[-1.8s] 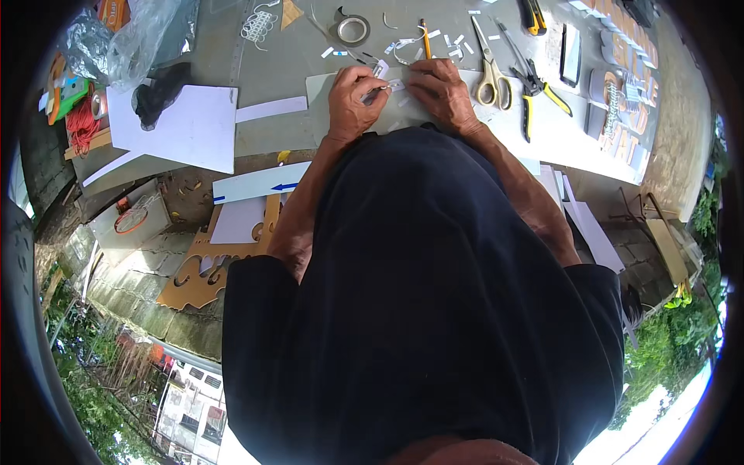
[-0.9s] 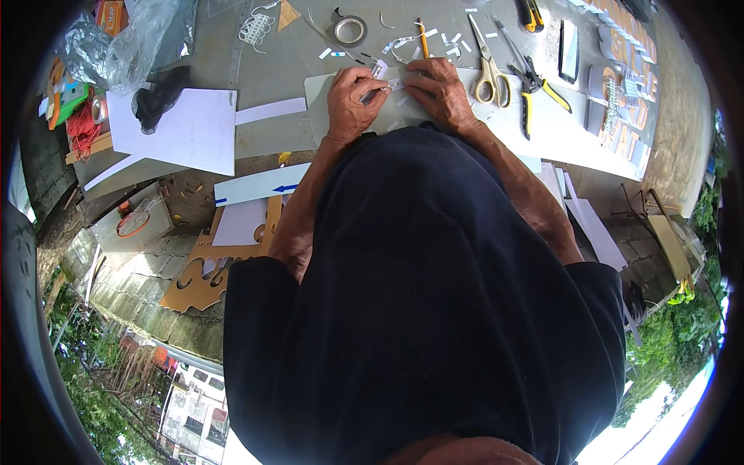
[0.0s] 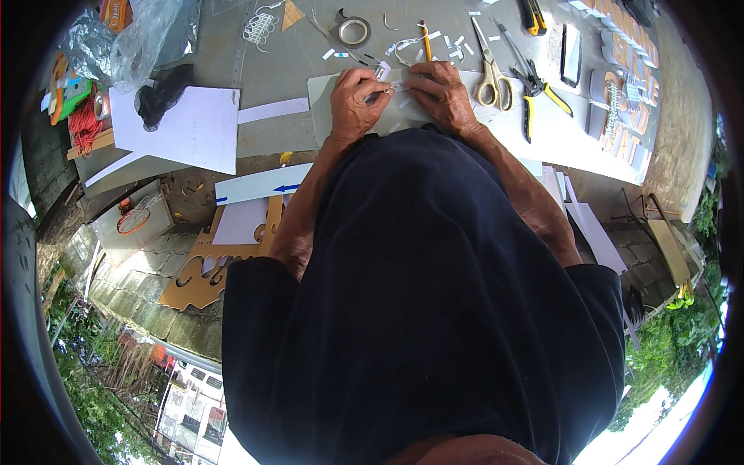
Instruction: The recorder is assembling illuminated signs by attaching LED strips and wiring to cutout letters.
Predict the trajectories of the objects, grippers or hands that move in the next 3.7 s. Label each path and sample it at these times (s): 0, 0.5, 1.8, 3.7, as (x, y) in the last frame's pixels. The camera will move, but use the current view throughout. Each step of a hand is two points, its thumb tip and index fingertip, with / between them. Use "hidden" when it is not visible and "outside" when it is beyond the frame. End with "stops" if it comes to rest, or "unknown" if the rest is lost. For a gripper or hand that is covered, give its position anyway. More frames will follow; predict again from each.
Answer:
left hand: (390, 92)/(387, 86) (390, 93)/(388, 88) (386, 96)/(385, 85) (370, 89)/(374, 83)

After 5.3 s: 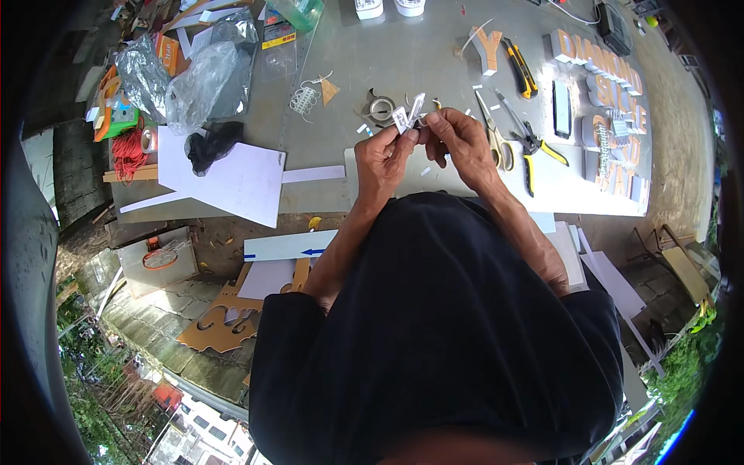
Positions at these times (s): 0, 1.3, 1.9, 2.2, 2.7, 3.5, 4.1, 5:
white Y-shaped LED panel: (409, 122) (411, 127) (414, 128) (417, 128) (418, 128) (422, 131) (414, 129) (414, 124)
left hand: (413, 132)/(417, 124) (417, 137)/(422, 127) (419, 141)/(423, 129) (422, 143)/(422, 131) (423, 144)/(423, 130) (418, 144)/(424, 120) (413, 137)/(420, 113) (411, 128)/(419, 109)
right hand: (425, 127)/(419, 131) (435, 135)/(431, 122) (431, 135)/(433, 125) (429, 129)/(429, 128) (429, 126)/(429, 130) (431, 140)/(432, 131) (438, 142)/(431, 135) (419, 152)/(425, 147)

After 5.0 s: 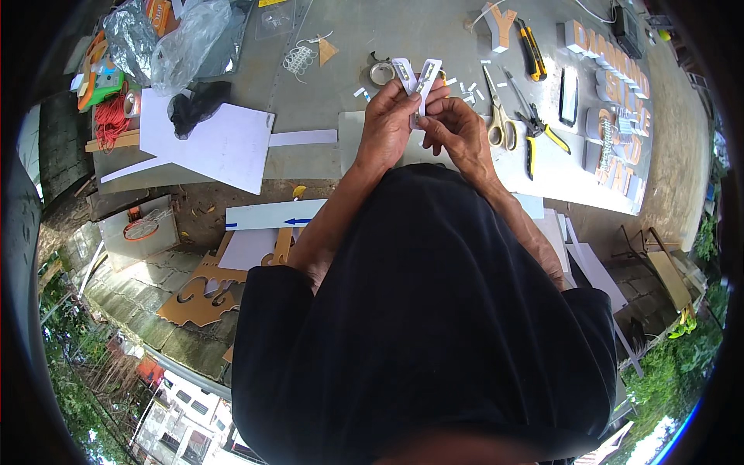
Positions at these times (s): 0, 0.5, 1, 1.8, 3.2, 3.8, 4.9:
white Y-shaped LED panel: (418, 90) (419, 92) (429, 89) (427, 90) (440, 102) (433, 102) (432, 104)
left hand: (415, 94)/(426, 75) (421, 107)/(421, 71) (421, 110)/(419, 74) (427, 110)/(428, 78) (433, 117)/(445, 104) (426, 108)/(439, 100) (426, 117)/(440, 107)
right hand: (422, 119)/(428, 115) (445, 107)/(443, 96) (431, 100)/(433, 97) (433, 109)/(431, 98) (439, 109)/(444, 78) (446, 101)/(437, 71) (435, 103)/(433, 74)

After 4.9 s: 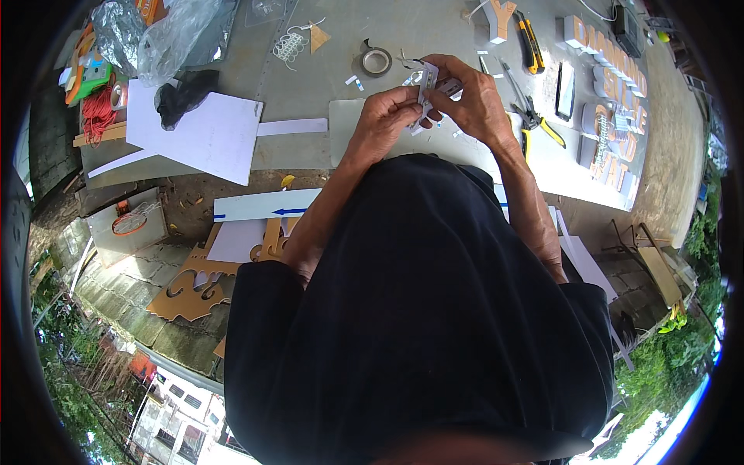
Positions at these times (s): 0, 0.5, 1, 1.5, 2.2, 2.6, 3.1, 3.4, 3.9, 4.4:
white Y-shaped LED panel: (427, 93) (426, 94) (428, 96) (422, 100) (416, 97) (417, 96) (420, 97) (410, 92) (395, 78) (434, 49)
left hand: (421, 106)/(435, 97) (420, 109)/(434, 99) (422, 111)/(435, 107) (416, 106)/(430, 102) (411, 104)/(422, 98) (411, 102)/(423, 97) (413, 103)/(426, 95) (402, 94)/(418, 82) (392, 87)/(401, 73) (432, 68)/(435, 52)
right hand: (430, 92)/(429, 63) (427, 94)/(426, 63) (430, 96)/(426, 66) (424, 98)/(419, 68) (428, 91)/(428, 74) (423, 97)/(428, 87) (428, 93)/(433, 82) (443, 70)/(441, 64) (424, 96)/(427, 85) (445, 78)/(452, 68)

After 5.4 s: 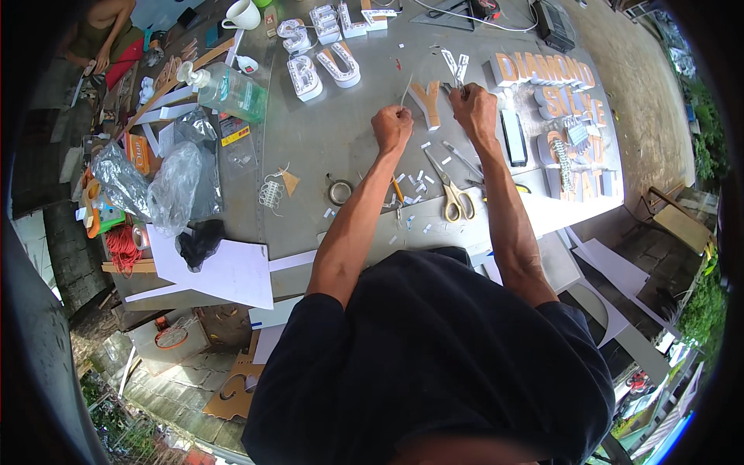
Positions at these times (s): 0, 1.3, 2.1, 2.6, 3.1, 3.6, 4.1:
white Y-shaped LED panel: (458, 72) (418, 100) (380, 51) stops
orange and white Y letter shell: (427, 105) (419, 105) (383, 56) stops
short white two-strand wire: (406, 92) (335, 143) stops
curly white wire scrap: (402, 186) (402, 186) (402, 186) (402, 186) (400, 189) (395, 181) (308, 203)
left hand: (411, 111)/(411, 114) (329, 189)/(314, 175) (304, 427)/(311, 360) outside outside (136, 405)/(136, 399) (328, 267)/(330, 256)
right hand: (455, 91)/(461, 100) (420, 119)/(434, 120) (385, 73)/(405, 67) (434, 169)/(433, 164) (414, 214)/(420, 205) (411, 189)/(419, 187) (326, 199)/(332, 194)

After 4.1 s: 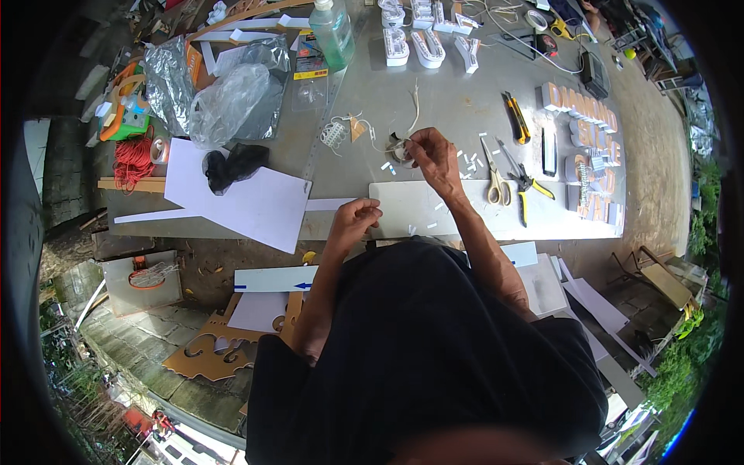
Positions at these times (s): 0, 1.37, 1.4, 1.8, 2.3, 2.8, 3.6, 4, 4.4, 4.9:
curly white wire scrap: (384, 145) (367, 138) stops
white L-shaped LED panel: (466, 21) (466, 26) (466, 27) (462, 25) (465, 21) (476, 6) (458, 20) (463, 16) stops
left hand: (378, 213)/(379, 205) (349, 168)/(339, 155) stops
right hand: (409, 143)/(413, 143) (457, 30)/(468, 28) (457, 29)/(468, 27) (456, 32)/(461, 29) (462, 40)/(465, 34) (471, 25)/(475, 21) (469, 34)/(469, 26) (474, 17)/(471, 15) (669, 149)/(694, 133) (638, 320)/(640, 330)

